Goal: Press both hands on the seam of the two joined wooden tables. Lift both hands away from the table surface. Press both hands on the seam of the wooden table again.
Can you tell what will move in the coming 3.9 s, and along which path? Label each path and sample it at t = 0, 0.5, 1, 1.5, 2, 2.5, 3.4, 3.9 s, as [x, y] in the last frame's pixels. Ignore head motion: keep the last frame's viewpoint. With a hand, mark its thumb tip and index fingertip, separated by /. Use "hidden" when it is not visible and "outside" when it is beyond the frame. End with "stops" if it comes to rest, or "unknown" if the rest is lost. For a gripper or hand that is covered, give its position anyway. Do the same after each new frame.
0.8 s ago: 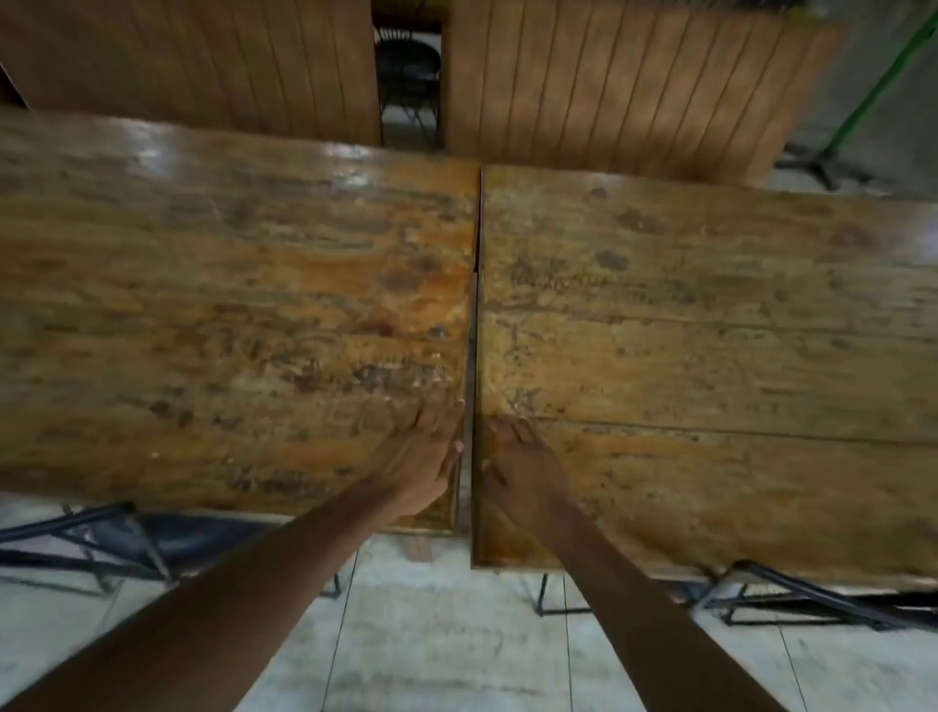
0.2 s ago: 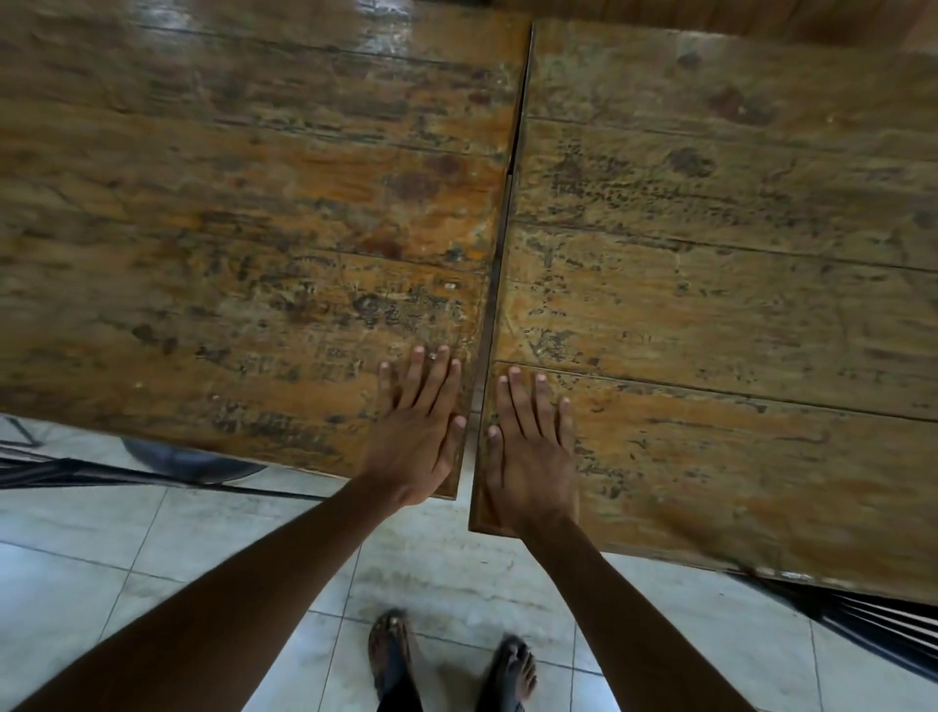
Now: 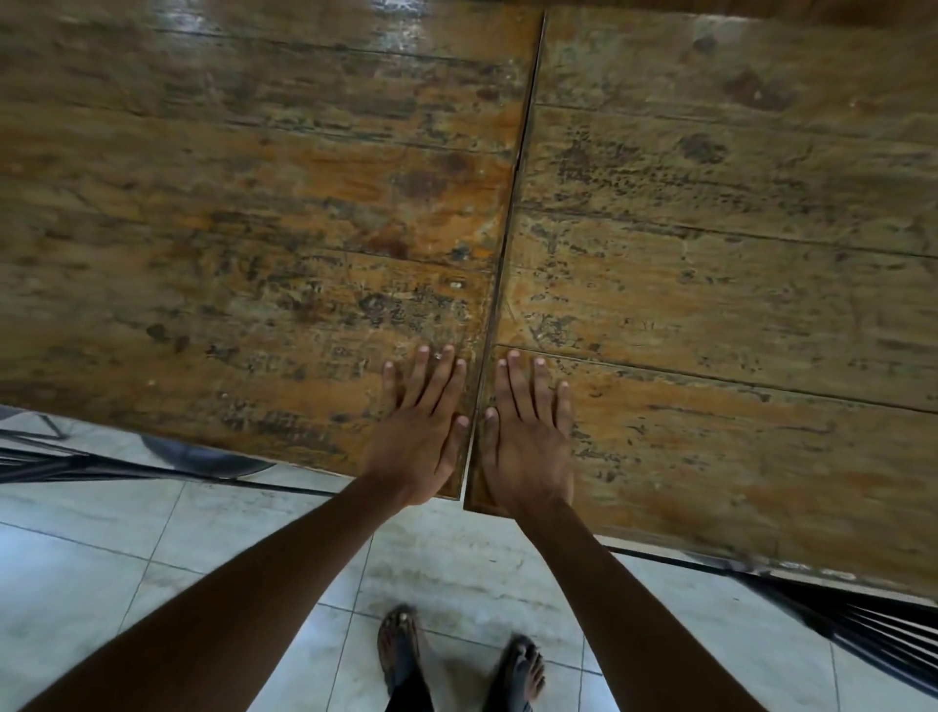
olive-brown wooden plank table: [725, 294] [750, 317] [607, 383] hidden hidden hidden hidden hidden
left hand: [462, 415]/[455, 364] [466, 408]/[462, 358] [24, 420]/[8, 336] outside outside outside outside outside
right hand: [494, 409]/[510, 362] [490, 399]/[505, 352] [100, 411]/[103, 321] outside outside outside outside outside

